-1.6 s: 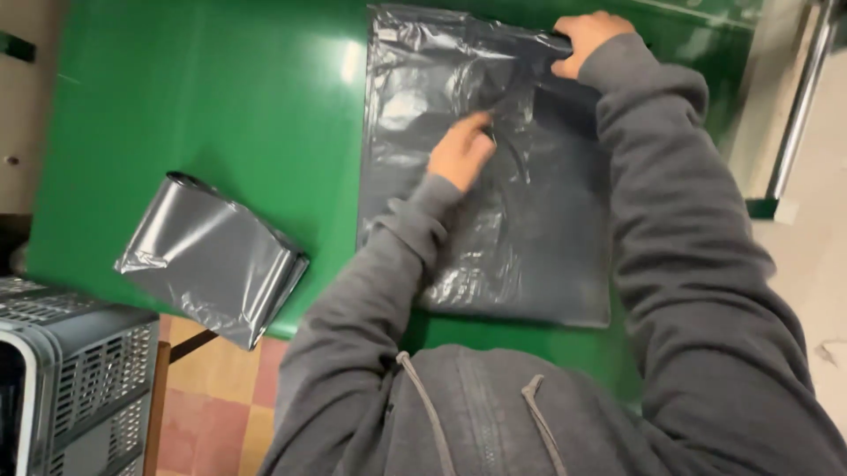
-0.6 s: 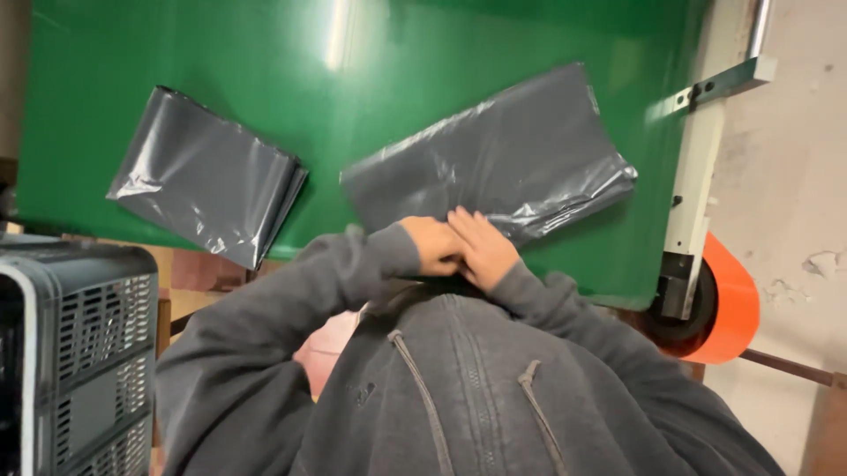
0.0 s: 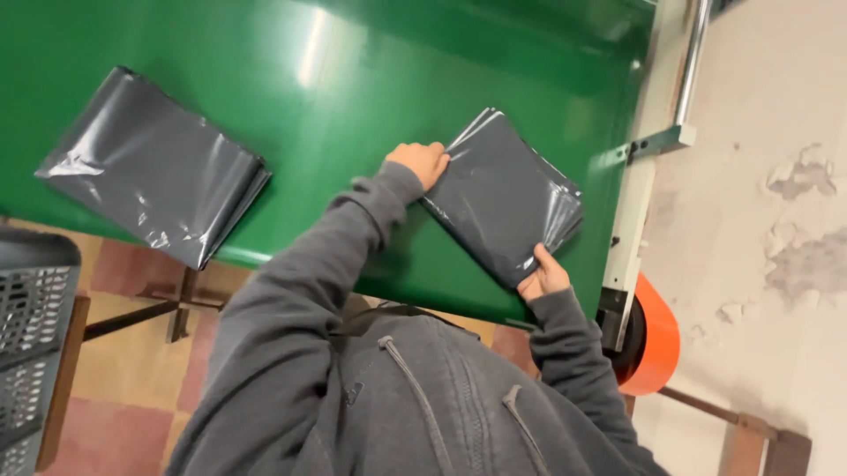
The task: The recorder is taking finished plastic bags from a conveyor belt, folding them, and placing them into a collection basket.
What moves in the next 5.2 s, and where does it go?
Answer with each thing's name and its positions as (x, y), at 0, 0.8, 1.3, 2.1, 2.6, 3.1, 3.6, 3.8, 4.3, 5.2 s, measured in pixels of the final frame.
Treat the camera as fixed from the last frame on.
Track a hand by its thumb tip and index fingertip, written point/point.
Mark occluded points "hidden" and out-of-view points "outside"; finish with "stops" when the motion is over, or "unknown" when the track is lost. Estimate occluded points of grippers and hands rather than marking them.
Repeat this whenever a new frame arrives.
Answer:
black plastic bag bundle: (155, 167) (155, 167) (226, 193) hidden hidden hidden hidden hidden hidden hidden
black plastic bag bundle: (503, 196) (315, 183) (261, 254) outside outside outside stops
black plastic bag bundle: hidden hidden hidden hidden hidden hidden hidden (488, 59) (488, 59) (483, 256)
left hand: (447, 159)/(432, 161) (263, 154)/(246, 153) (252, 192)/(231, 186) outside outside outside (230, 302)/(234, 308) (241, 280)/(253, 297) (202, 280)/(225, 283) (132, 317)/(176, 310)
right hand: (536, 243)/(521, 238) (420, 197)/(435, 185) (350, 244)/(371, 212) outside outside (271, 339)/(266, 333) (423, 331)/(426, 322) (449, 332)/(447, 325) (456, 336)/(448, 327) (487, 370)/(463, 370)

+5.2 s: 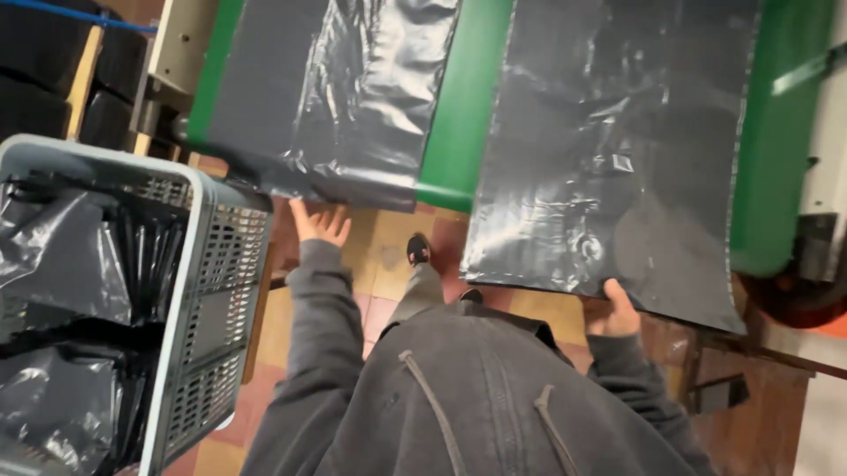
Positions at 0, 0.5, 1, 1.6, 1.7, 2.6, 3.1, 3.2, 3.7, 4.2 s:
black plastic bag bundle: (337, 93) (335, 126) (361, 140) (418, 41) (420, 44) (421, 99) (427, 92) (420, 109) (426, 130) (423, 188)
black plastic bag bundle: (611, 152) (611, 168) (643, 207) (672, 91) stops
left hand: (291, 195)/(317, 210) (306, 213)/(321, 201) (288, 291)/(261, 272) (349, 54)/(319, 39) (323, 121)/(294, 127) (446, 72)/(442, 40) (297, 19)/(348, 36) (291, 30)/(327, 41) (352, 189)/(346, 195) (338, 205)/(347, 189)
right hand: (617, 273)/(587, 277) (624, 298)/(614, 285) (798, 298)/(787, 283) (504, 120)/(528, 117) (512, 129)/(525, 133) outside (505, 89)/(488, 73) (502, 146)/(487, 136) (407, 210)/(397, 160) (459, 215)/(451, 221)

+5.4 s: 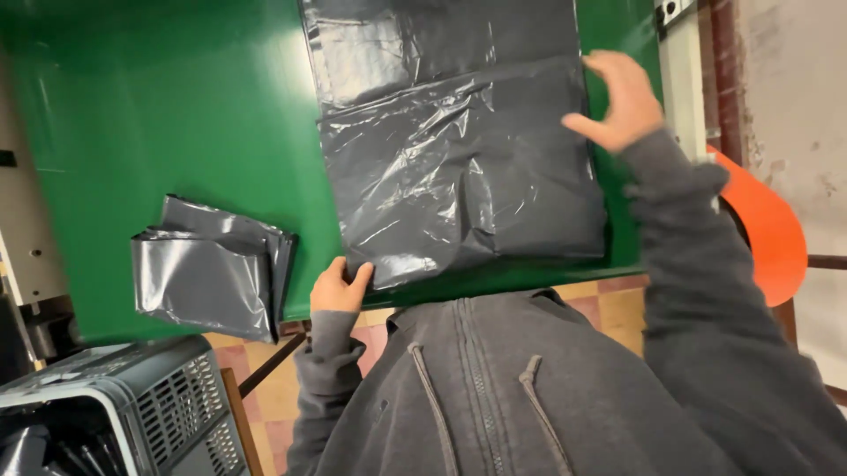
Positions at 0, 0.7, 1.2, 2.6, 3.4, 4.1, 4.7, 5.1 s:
black plastic bag bundle: (214, 267) (214, 267) (214, 267) (214, 267) (214, 267) (214, 267) (277, 238) (240, 165)
black plastic bag bundle: (457, 145) (453, 85) (438, 84) (433, 175) (527, 222) (556, 241) (388, 255) (278, 227)
left hand: (368, 268)/(348, 282) (321, 147)/(319, 139) (340, 179)/(340, 196) (264, 146)/(312, 140) (478, 183)/(484, 225) (486, 251)/(486, 230) (141, 288)/(125, 280) (136, 198)/(168, 213)
right hand: (567, 120)/(588, 60) outside (569, 163)/(589, 136) (528, 199)/(510, 190) (538, 301)/(537, 310) (599, 230)/(619, 208) (476, 259)/(458, 245) (330, 250)/(336, 233)

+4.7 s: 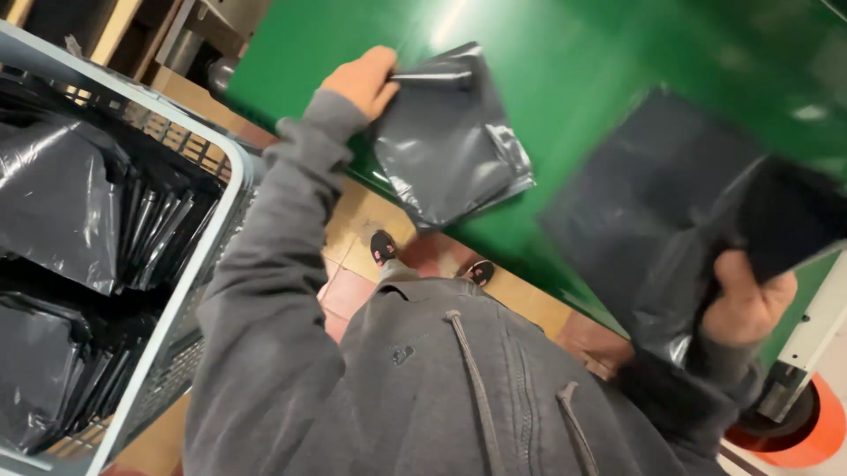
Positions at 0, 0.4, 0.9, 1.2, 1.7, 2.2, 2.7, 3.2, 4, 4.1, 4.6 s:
black plastic bag bundle: (447, 139) (461, 60) (523, 112) hidden hidden hidden hidden hidden hidden hidden hidden
black plastic bag bundle: (682, 212) (488, 130) (495, 176) (268, 197) (134, 253) stops
black plastic bag bundle: hidden hidden hidden hidden (651, 223) (510, 161) (553, 206) (594, 119) (580, 111) (590, 107) (581, 114)
black plastic bag bundle: hidden hidden hidden hidden (745, 373) (667, 293) (702, 359) (780, 245) stops
left hand: (390, 86)/(389, 69) (431, 16)/(432, 48) (469, 128)/(464, 104) (209, 284)/(161, 265) (439, 332)/(438, 320) (372, 244)/(394, 214) (329, 272)/(319, 275) (572, 106)/(577, 57) (420, 183)/(411, 176) (492, 157)/(480, 133) (592, 127)/(614, 94)
right hand: (732, 266)/(732, 246) (530, 179)/(535, 171) (539, 188)/(576, 137) (342, 192)/(337, 171) (491, 400)/(481, 399) (591, 385)/(616, 370) outside (620, 237)/(628, 227) (662, 219)/(682, 217) (706, 154)/(739, 140) (714, 26)/(734, 4)

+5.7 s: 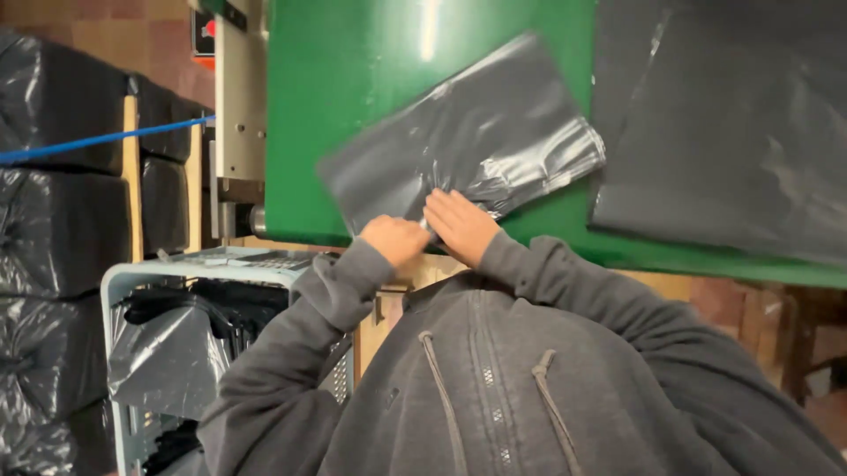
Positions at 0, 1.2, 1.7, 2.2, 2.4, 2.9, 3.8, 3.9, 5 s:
black plastic bag bundle: (463, 145) (409, 166) (409, 166) (409, 166) (409, 166) (409, 166) (409, 166) (409, 166) (511, 122)
black plastic bag bundle: (728, 126) (684, 85) outside (656, 8) outside (720, 47) (782, 135) (779, 140) (575, 195)
left hand: (419, 247)/(417, 242) (561, 160)/(545, 129) (544, 127)/(513, 118) (552, 125)/(538, 98) (661, 34)/(656, 13) (494, 30)/(515, 43) (665, 87)/(651, 129) (678, 122)/(641, 131) (510, 156)/(484, 153)
right hand: (440, 239)/(425, 209) (769, 103)/(799, 66) outside outside outside (803, 113)/(783, 111) (791, 204)/(785, 196) (794, 195)/(787, 185) (616, 183)/(640, 136)

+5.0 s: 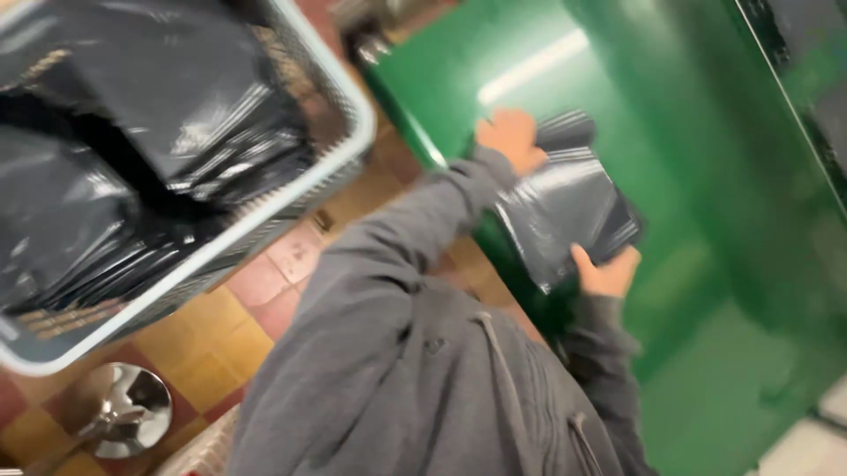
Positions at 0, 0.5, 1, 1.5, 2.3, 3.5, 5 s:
black plastic bag bundle: (566, 139) (426, 103) hidden hidden hidden hidden hidden
black plastic bag bundle: (569, 218) (329, 173) (228, 136) (231, 150) (132, 61) (132, 61) hidden
black plastic bag bundle: outside outside outside outside outside outside (630, 62)
black plastic bag bundle: outside outside outside outside outside outside (762, 301)
left hand: (542, 158)/(528, 137) (369, 109)/(362, 80) (218, 136)/(211, 131) (235, 157)/(226, 146) (262, 99)/(233, 58) (418, 208)/(415, 203) (711, 65)/(750, 23)
right hand: (579, 253)/(626, 240) (449, 222)/(454, 205) (313, 180)/(344, 166) (314, 152)/(333, 130) (243, 201)/(240, 139) (521, 345)/(522, 340) (748, 228)/(748, 220)

